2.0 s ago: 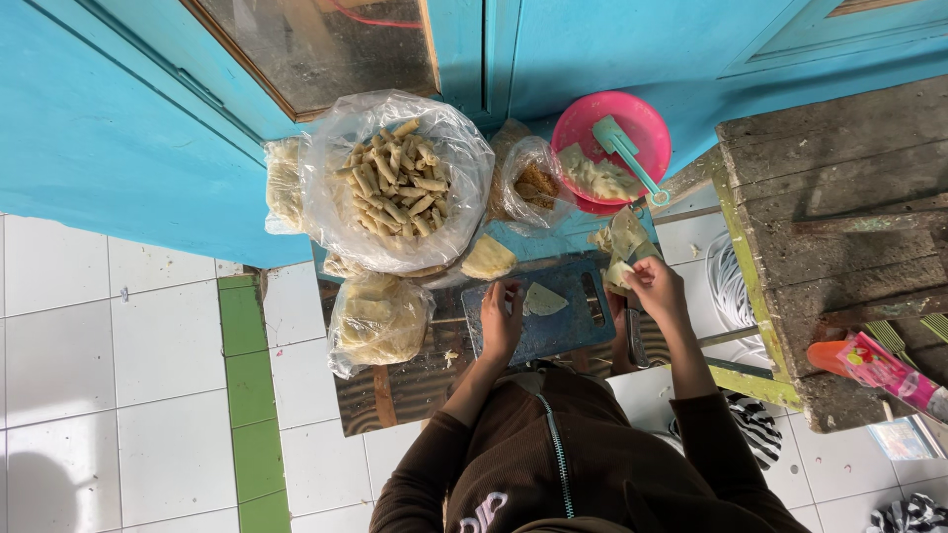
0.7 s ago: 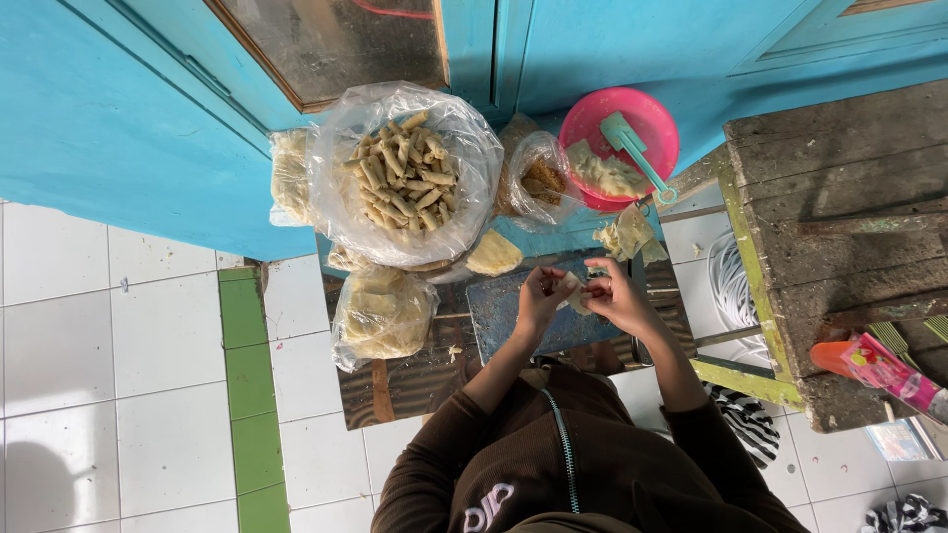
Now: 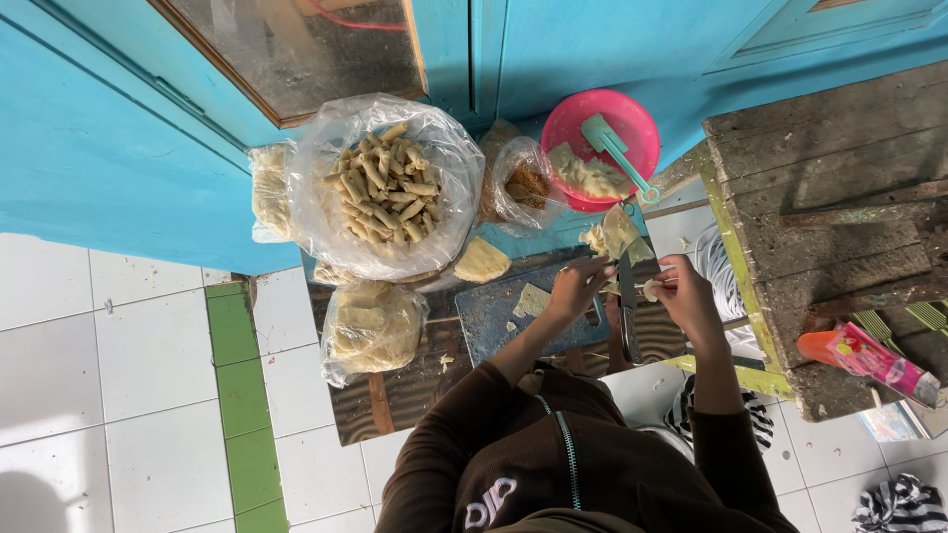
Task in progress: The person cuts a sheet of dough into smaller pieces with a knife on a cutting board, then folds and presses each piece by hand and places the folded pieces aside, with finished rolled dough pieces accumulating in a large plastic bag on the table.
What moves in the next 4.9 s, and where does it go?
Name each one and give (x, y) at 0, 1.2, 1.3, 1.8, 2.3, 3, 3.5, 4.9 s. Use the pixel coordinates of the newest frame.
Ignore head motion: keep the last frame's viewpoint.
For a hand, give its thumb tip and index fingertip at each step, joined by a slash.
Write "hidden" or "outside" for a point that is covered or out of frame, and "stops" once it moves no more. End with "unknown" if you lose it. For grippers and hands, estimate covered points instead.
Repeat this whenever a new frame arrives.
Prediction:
small filling spoon: hidden hidden hidden hidden (546, 199) (537, 203) (538, 207) (558, 308)
left hand: (619, 261)/(615, 252) (520, 306)/(513, 299) (517, 304)/(513, 298) (525, 306)/(516, 300) (525, 307)/(516, 293) (524, 306)/(514, 292) (523, 304)/(512, 289) (537, 311)/(515, 288)
right hand: (645, 285)/(657, 258) (524, 300)/(529, 285) (525, 299)/(530, 284) (526, 307)/(533, 287) (551, 202)/(561, 184) (545, 200)/(545, 193) (556, 214)/(552, 208) (589, 313)/(583, 305)

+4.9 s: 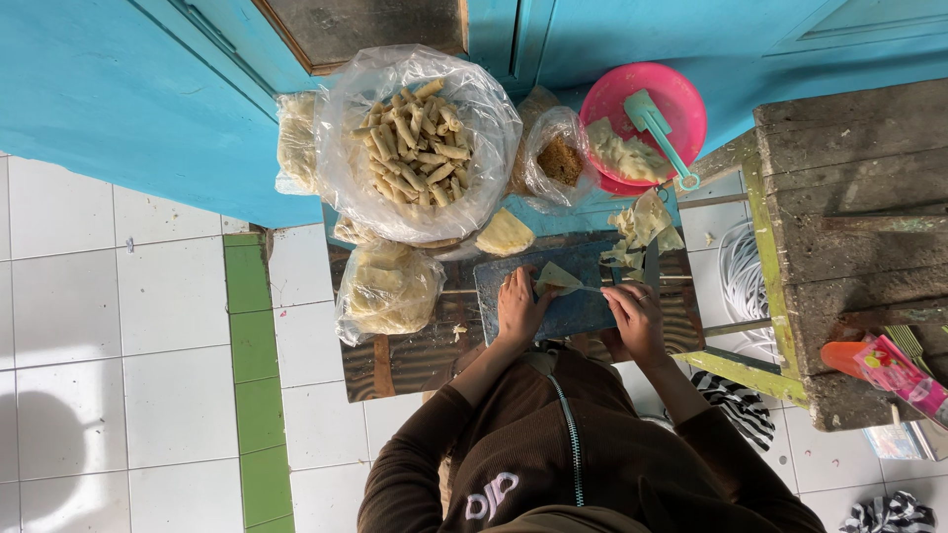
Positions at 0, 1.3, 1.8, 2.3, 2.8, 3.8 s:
left hand: (556, 290)/(536, 265) (549, 280)/(532, 253) (543, 280)/(532, 254) (545, 278)/(533, 252) (542, 278)/(532, 253) (545, 290)/(550, 280)
right hand: (609, 297)/(605, 288) (605, 171)/(604, 155) (578, 272)/(543, 257) (579, 268)/(548, 256) (592, 270)/(552, 258) (559, 298)/(556, 279)

